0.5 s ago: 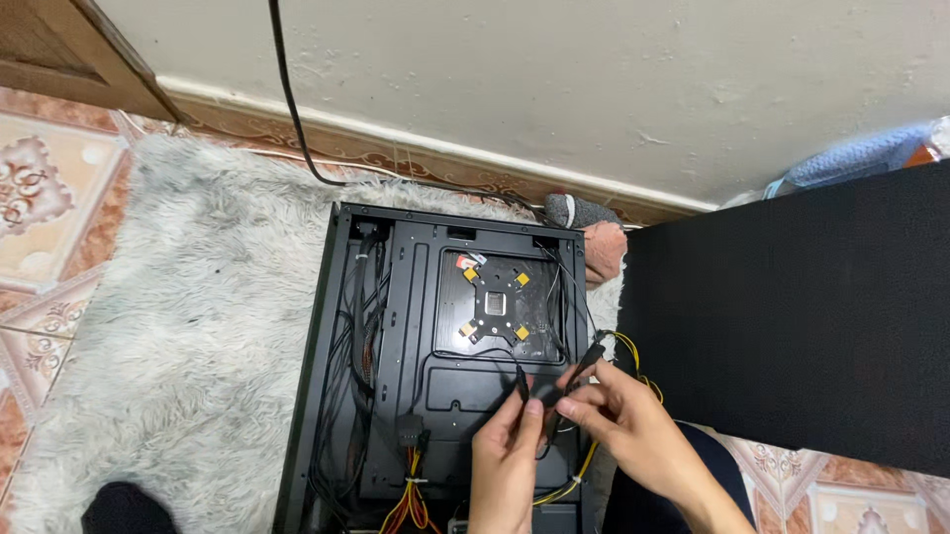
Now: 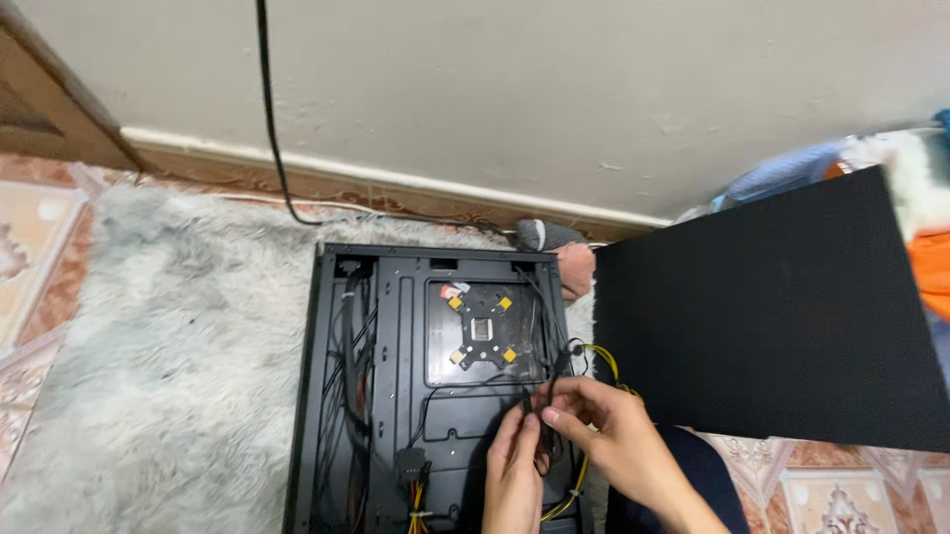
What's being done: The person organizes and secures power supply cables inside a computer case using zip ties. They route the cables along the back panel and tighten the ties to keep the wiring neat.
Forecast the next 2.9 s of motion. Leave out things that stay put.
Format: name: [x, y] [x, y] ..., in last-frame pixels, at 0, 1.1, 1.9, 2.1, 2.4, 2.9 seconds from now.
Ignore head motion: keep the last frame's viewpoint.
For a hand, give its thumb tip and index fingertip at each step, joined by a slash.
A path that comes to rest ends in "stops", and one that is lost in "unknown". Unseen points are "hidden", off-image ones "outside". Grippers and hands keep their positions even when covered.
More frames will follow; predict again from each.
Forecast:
thin black cable with small plug: [527, 402] [516, 414] [527, 404] [515, 399] [505, 399] [505, 400]
black cable with wide connectors: [554, 389] [544, 360] [569, 361] [571, 364] [542, 396] [521, 408]
left hand: [532, 417]/[540, 393] [525, 428]/[535, 427] [529, 422]/[528, 382] [521, 414]/[524, 382] [509, 414]/[518, 389] [510, 413]/[524, 398]
right hand: [545, 415]/[540, 396] [559, 356]/[548, 340] [573, 373]/[573, 343] [571, 376]/[564, 347] [555, 411]/[544, 390] [524, 421]/[515, 415]

